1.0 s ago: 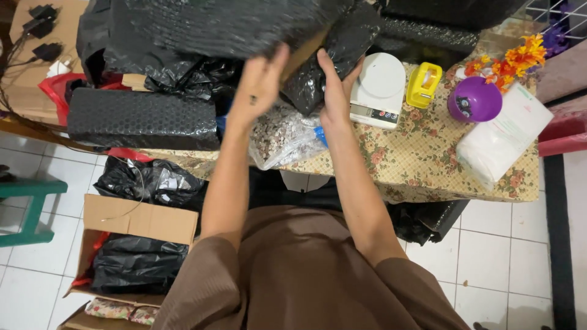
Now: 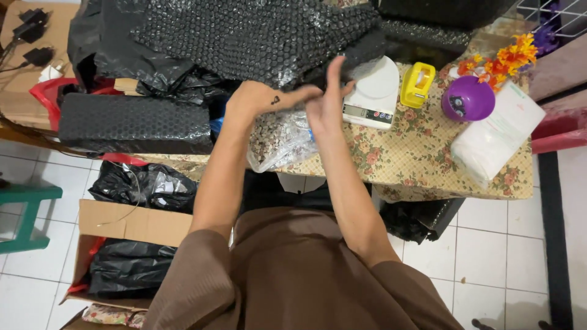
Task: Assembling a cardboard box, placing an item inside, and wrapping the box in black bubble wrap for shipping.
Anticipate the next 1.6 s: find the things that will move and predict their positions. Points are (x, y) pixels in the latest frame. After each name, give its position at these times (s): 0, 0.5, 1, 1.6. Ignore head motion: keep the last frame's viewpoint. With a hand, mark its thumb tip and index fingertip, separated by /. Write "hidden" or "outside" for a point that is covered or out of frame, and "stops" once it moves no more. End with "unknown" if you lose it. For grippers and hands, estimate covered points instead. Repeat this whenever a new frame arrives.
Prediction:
black bubble wrap sheet: (261, 41) (249, 41) stops
partly wrapped cardboard box: (321, 64) (315, 71) (309, 65) (307, 64)
left hand: (319, 90)/(280, 85) (272, 114)/(275, 94) (271, 74)/(271, 60) (278, 86)/(268, 108)
right hand: (337, 63)/(355, 77) (352, 104)/(360, 97) (311, 91)/(346, 35) (300, 91)/(327, 72)

